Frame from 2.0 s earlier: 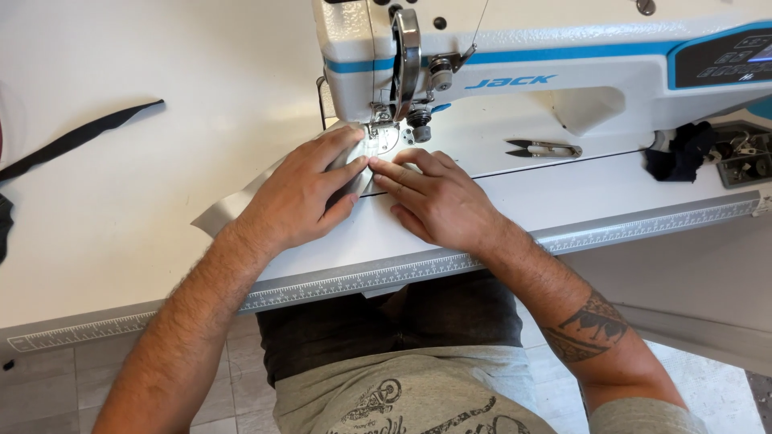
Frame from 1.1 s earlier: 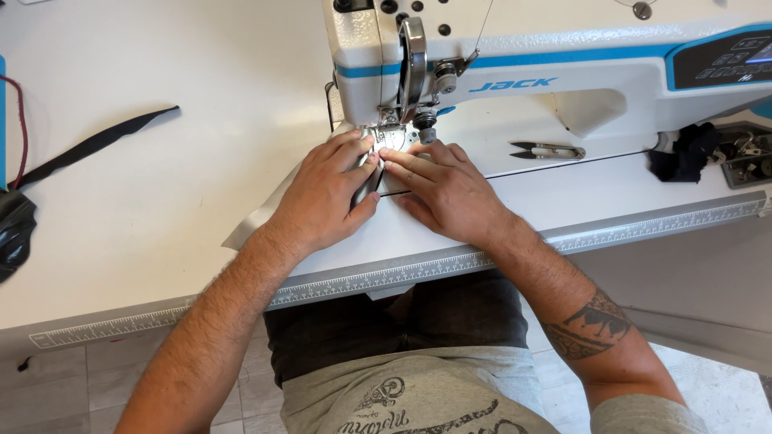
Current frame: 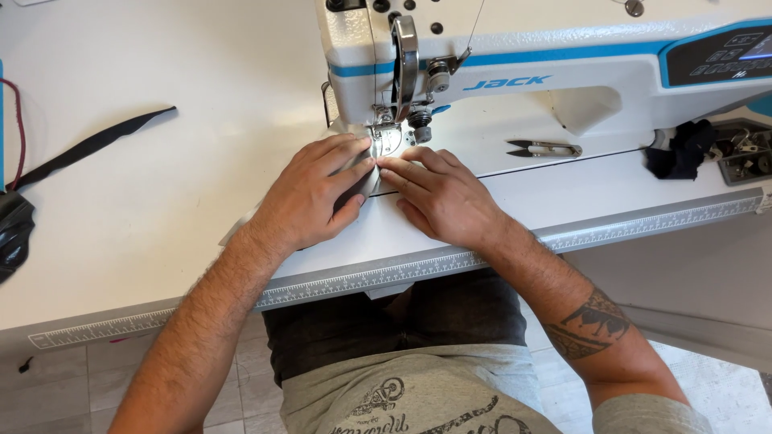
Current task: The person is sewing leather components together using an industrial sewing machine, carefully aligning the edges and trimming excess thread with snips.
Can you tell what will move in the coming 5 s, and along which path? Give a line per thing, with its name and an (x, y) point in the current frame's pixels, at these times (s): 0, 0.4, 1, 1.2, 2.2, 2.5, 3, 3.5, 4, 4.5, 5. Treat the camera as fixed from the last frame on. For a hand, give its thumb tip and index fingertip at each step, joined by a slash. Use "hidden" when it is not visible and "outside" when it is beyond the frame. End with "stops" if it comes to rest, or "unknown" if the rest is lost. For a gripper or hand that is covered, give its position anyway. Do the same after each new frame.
silver and black curved leather panel: (302, 199) (307, 199) (306, 198) (308, 198) (318, 190) (317, 191) (321, 187) (325, 184) (329, 178) (331, 178) (333, 169)
left hand: (365, 194)/(372, 166) (363, 192)/(368, 163) (366, 200)/(367, 172) (368, 199)/(367, 171) (370, 189)/(368, 166) (367, 204)/(365, 179) (376, 212)/(371, 171) (378, 198)/(370, 163) (374, 211)/(372, 178) (383, 212)/(372, 171) (384, 202)/(373, 161)

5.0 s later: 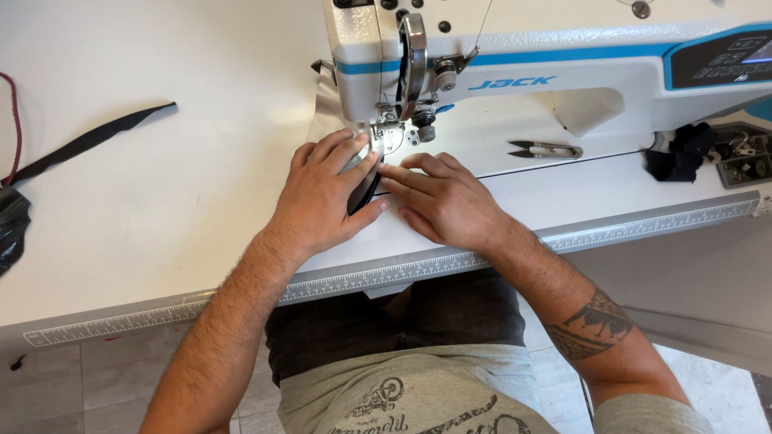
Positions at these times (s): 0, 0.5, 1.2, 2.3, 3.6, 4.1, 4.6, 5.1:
silver and black curved leather panel: (335, 169) (334, 165) (334, 162) (334, 156) (330, 144) (333, 139) stops
left hand: (387, 203)/(375, 161) (381, 212)/(375, 176) (389, 202)/(376, 161) (393, 202)/(376, 160) (395, 224)/(376, 169) (392, 220)/(373, 166) (390, 233)/(374, 179) (396, 223)/(376, 175)
right hand: (400, 207)/(381, 182) (398, 203)/(377, 178) (401, 204)/(383, 177) (398, 201)/(380, 171) (399, 198)/(379, 162) (396, 209)/(376, 188) (398, 200)/(377, 172) (397, 197)/(377, 165)

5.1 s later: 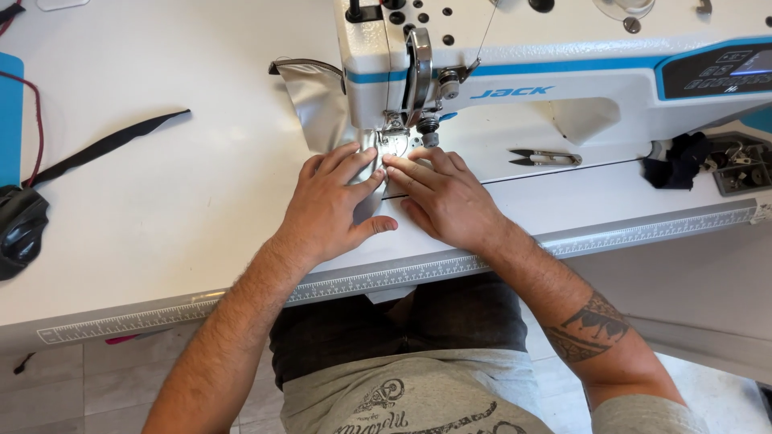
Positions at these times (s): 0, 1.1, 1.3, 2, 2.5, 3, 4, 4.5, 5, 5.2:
silver and black curved leather panel: (339, 142) (338, 141) (337, 141) (336, 136) (336, 134) (334, 134) (332, 127) (334, 128) (327, 125) (326, 124)
left hand: (401, 227)/(381, 181) (398, 239)/(379, 180) (403, 241)/(381, 178) (405, 234)/(380, 171) (398, 238)/(380, 175) (401, 236)/(382, 175) (392, 232)/(378, 179) (385, 236)/(371, 185) (390, 228)/(374, 174) (390, 228)/(376, 172)
right hand: (401, 202)/(383, 171) (403, 205)/(384, 176) (403, 202)/(385, 173) (404, 212)/(384, 193) (403, 207)/(386, 179) (404, 204)/(385, 171) (403, 206)/(384, 176) (403, 206)/(385, 176) (402, 207)/(384, 175) (403, 210)/(386, 182)

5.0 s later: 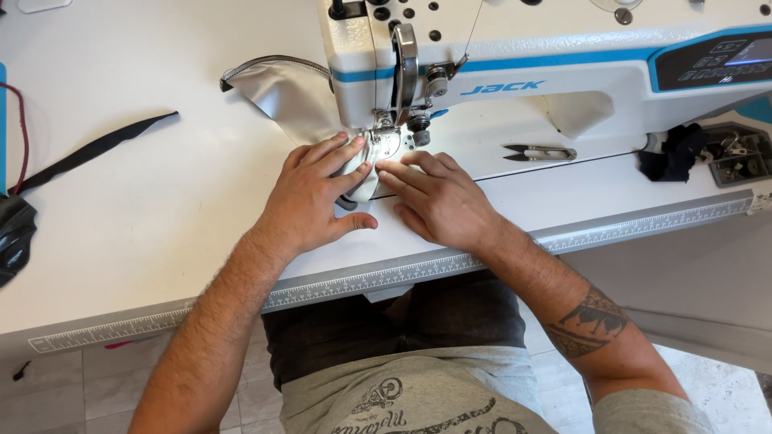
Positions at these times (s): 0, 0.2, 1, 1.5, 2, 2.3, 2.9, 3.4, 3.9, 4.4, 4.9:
left hand: (384, 225)/(368, 171) (384, 225)/(369, 168) (354, 173)/(367, 165) (364, 164)/(363, 167) (353, 159)/(361, 160) (359, 161)/(356, 163) (359, 162)/(355, 166) (358, 166)/(365, 167) (356, 172)/(373, 168) stops
right hand: (396, 204)/(377, 172) (397, 207)/(379, 179) (496, 327)/(497, 302) (517, 299)/(480, 309) (466, 372)/(454, 369) (392, 193)/(385, 178) (378, 198)/(370, 190) (385, 207)/(371, 182) (385, 211)/(375, 186) (388, 208)/(378, 181) (388, 209)/(376, 174)

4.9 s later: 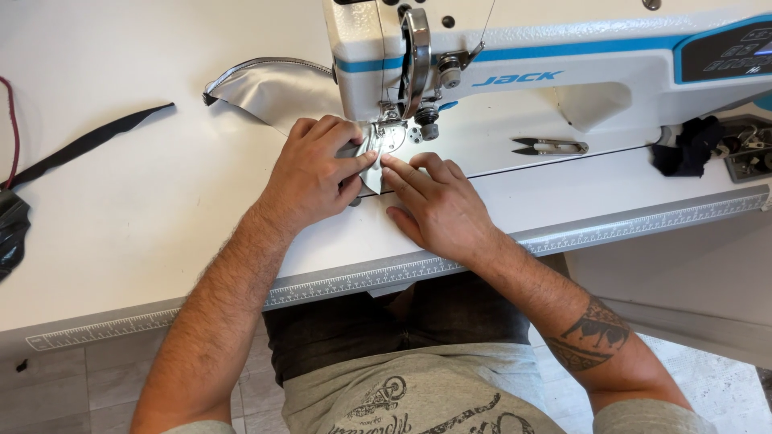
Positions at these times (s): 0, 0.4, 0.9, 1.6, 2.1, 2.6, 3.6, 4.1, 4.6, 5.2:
silver and black curved leather panel: (304, 107) (302, 105) (296, 102) (295, 101) (293, 96) (292, 100) (287, 87) (266, 176) (232, 232) (239, 245)
left hand: (358, 173)/(368, 161) (364, 177)/(367, 162) (365, 160)/(366, 153) (371, 164)/(373, 155) (375, 171)/(372, 154) (377, 173)/(374, 156) (390, 144)/(360, 86) (359, 164)/(336, 94) (312, 228)/(328, 193) (350, 211)/(375, 174)
right hand: (391, 205)/(379, 169) (390, 204)/(379, 164) (392, 197)/(387, 163) (404, 188)/(405, 154) (409, 182)/(414, 141) (412, 185)/(418, 146) unknown

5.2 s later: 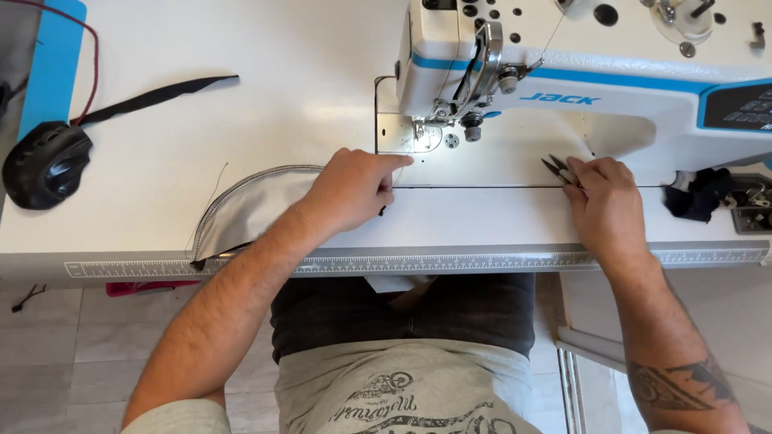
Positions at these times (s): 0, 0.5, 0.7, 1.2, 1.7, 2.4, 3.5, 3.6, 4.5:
silver and black curved leather panel: (280, 205) (299, 216) (299, 215) (305, 213) (325, 209) (328, 210) (319, 212) (324, 212) (389, 265)
metal thread snips: (572, 178) (430, 193) (425, 191) (427, 193) (483, 186) (481, 191) (467, 185) (475, 187) (475, 187)
left hand: (385, 193)/(412, 163) (407, 183)/(413, 146) (407, 182)/(414, 145) (410, 185)/(414, 152) (399, 237)/(398, 207) (396, 214)/(404, 210) (383, 180)/(386, 171) (385, 177)/(388, 171) (389, 195)/(393, 206)
right hand: (572, 187)/(573, 156) (422, 192)/(420, 190) (412, 191)/(417, 194) (411, 188)/(420, 197) (475, 178)/(475, 182) (470, 186)/(473, 185) (449, 194)/(462, 168) (425, 214)/(443, 182) (413, 245)/(405, 252)

